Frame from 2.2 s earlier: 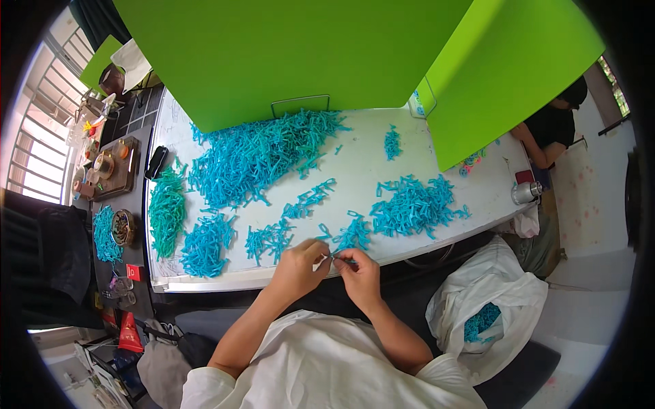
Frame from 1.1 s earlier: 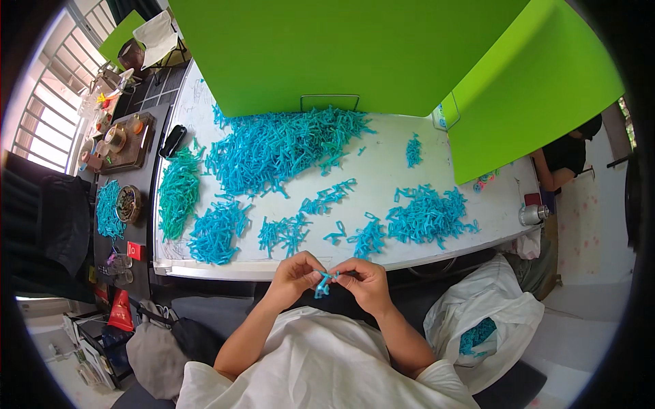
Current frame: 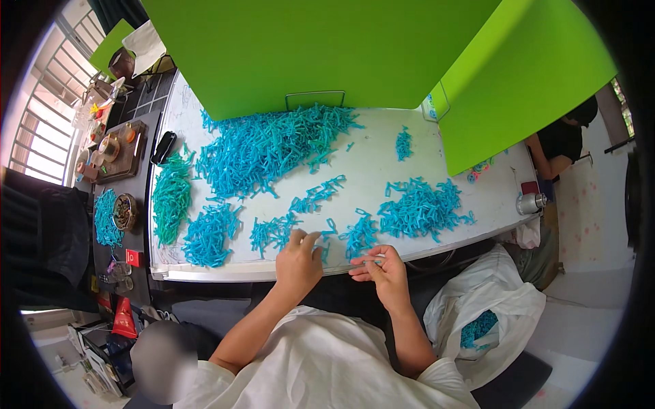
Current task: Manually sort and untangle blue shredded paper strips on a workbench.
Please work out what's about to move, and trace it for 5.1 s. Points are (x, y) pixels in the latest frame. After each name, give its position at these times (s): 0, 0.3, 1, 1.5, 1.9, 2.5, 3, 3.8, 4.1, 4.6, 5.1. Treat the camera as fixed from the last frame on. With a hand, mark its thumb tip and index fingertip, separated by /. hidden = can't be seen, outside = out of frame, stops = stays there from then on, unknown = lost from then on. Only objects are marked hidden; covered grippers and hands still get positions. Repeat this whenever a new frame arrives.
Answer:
blue plastic clip piece: (330, 228) (324, 239) (307, 270) (324, 281) (323, 284) (327, 274) (324, 252) (324, 252) (324, 252) (324, 252) hidden
handful of small blue plastic pieces: (283, 227) (283, 227) (283, 227) (283, 227) (283, 227) (283, 227) hidden hidden hidden hidden (301, 265)
left hand: (317, 248)/(321, 240) (322, 222)/(332, 219) (300, 260)/(299, 255) (318, 270)/(318, 267) (321, 271)/(321, 270) (323, 269)/(323, 268) (287, 227)/(285, 226) (301, 233)/(295, 224) (300, 232)/(292, 228) (292, 225)/(282, 224) (299, 266)/(301, 258)
right hand: (369, 261)/(368, 252) (360, 265)/(357, 260) (346, 265)/(346, 260) (339, 270)/(340, 264) (334, 273)/(333, 269) (334, 269)/(336, 264) (343, 272)/(344, 269) (338, 274)/(338, 271) (334, 276)/(334, 274) (311, 275)/(307, 273) (308, 243)/(297, 250)

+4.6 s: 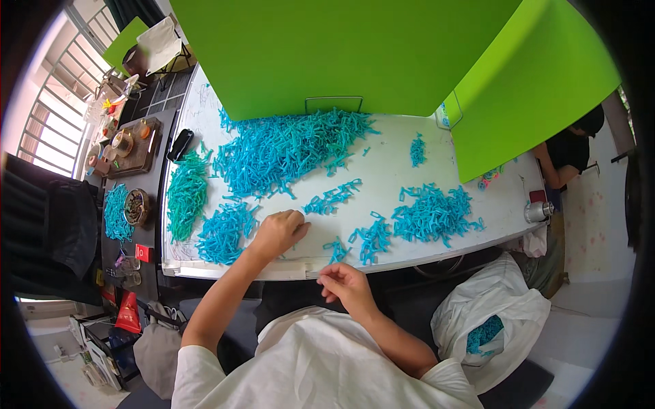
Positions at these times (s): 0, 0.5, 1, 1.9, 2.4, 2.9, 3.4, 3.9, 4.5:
handful of small blue plastic pieces: hidden (317, 266) (333, 275) (389, 270) (393, 265) (373, 266) (366, 265) (358, 279) (376, 282)
blue plastic clip piece: hidden hidden hidden hidden (349, 242) (347, 266) (340, 279) (337, 290) (337, 252)
left hand: (307, 226)/(298, 225) (314, 266)/(316, 259) (311, 264)/(317, 259) (351, 239)/(348, 235) (347, 247)/(343, 239) (340, 261)/(340, 258) (340, 268)/(338, 266) (332, 280)/(328, 280) (335, 238)/(334, 229)
right hand: (325, 276)/(321, 274) (323, 245)/(312, 251) (336, 257)/(324, 259) (390, 259)/(387, 256) (383, 260)/(380, 252) (356, 267)/(359, 262) (351, 268)/(350, 262) (345, 280)/(342, 277) (385, 265)/(368, 264)

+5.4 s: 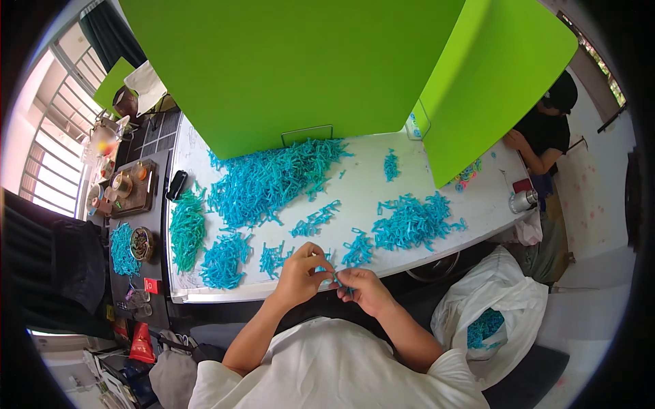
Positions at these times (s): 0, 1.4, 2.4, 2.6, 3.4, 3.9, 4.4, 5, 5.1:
handful of small blue plastic pieces: (346, 289) (369, 273) (356, 274) (356, 276) (368, 288) (385, 269) (374, 272) stops
blue plastic clip piece: hidden (344, 285) (324, 266) hidden hidden hidden hidden hidden hidden
blue plastic clip piece: hidden hidden hidden hidden hidden (354, 241) (350, 277) (347, 286) (349, 286)
left hand: (328, 275)/(332, 270) (340, 275)/(339, 275) (318, 258)/(320, 251) (336, 263)/(337, 256) (352, 275)/(360, 271) (348, 239)/(348, 235) (341, 270)/(344, 268) (344, 274)/(344, 273) (344, 274)/(344, 274)
right hand: (345, 269)/(336, 276) (352, 280)/(352, 274) (369, 253)/(346, 260) (370, 253)/(344, 260) (358, 271)/(351, 273) (378, 264)/(374, 259) (354, 276)/(354, 268) stops

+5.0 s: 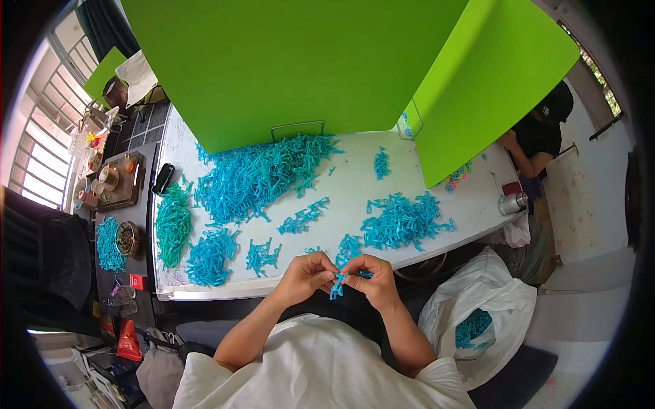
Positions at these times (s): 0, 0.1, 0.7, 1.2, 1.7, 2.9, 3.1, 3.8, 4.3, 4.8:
handful of small blue plastic pieces: (364, 274) (365, 274) (355, 276) (349, 277) hidden (367, 273) (365, 275) (354, 278) (359, 270) (357, 275)
blue plastic clip piece: (337, 285) (338, 286) (317, 280) hidden hidden hidden hidden hidden hidden hidden
blue plastic clip piece: hidden hidden hidden hidden hidden (338, 268) (336, 283) (331, 291) hidden hidden
left hand: (333, 273)/(333, 273) (334, 273)/(333, 274) (316, 275)/(314, 276) (338, 268)/(339, 263) (334, 268)/(332, 264) (333, 269)/(336, 265) (336, 271)/(338, 269) (332, 281)/(329, 281) (314, 251)/(314, 248) (339, 273)/(350, 269)
right hand: (344, 279)/(345, 272) (344, 280)/(345, 273) (341, 274)/(337, 274) (368, 251)/(337, 258) (339, 273)/(336, 273) (348, 274)/(350, 267) (346, 278)/(350, 271) (339, 285)/(341, 279) (368, 249)/(347, 254) (365, 251)/(340, 258)

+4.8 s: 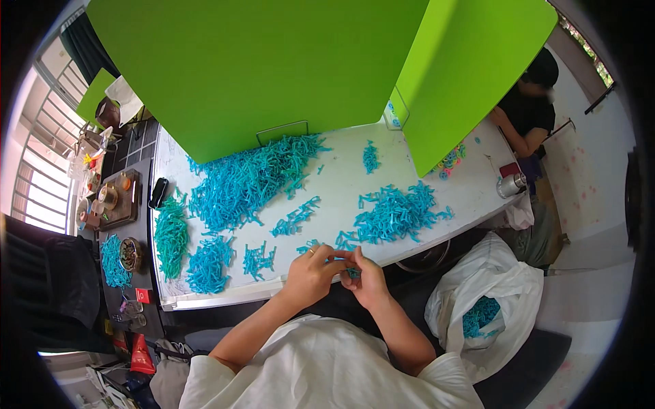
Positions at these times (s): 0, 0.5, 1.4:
handful of small blue plastic pieces: (353, 272) (358, 270) (369, 265)
blue plastic clip piece: hidden (341, 245) (335, 264)
left hand: (335, 271)/(345, 266) (337, 252)/(336, 248) (325, 265)/(326, 259)
right hand: (360, 247)/(336, 256) (354, 272)/(352, 270) (347, 267)/(347, 258)

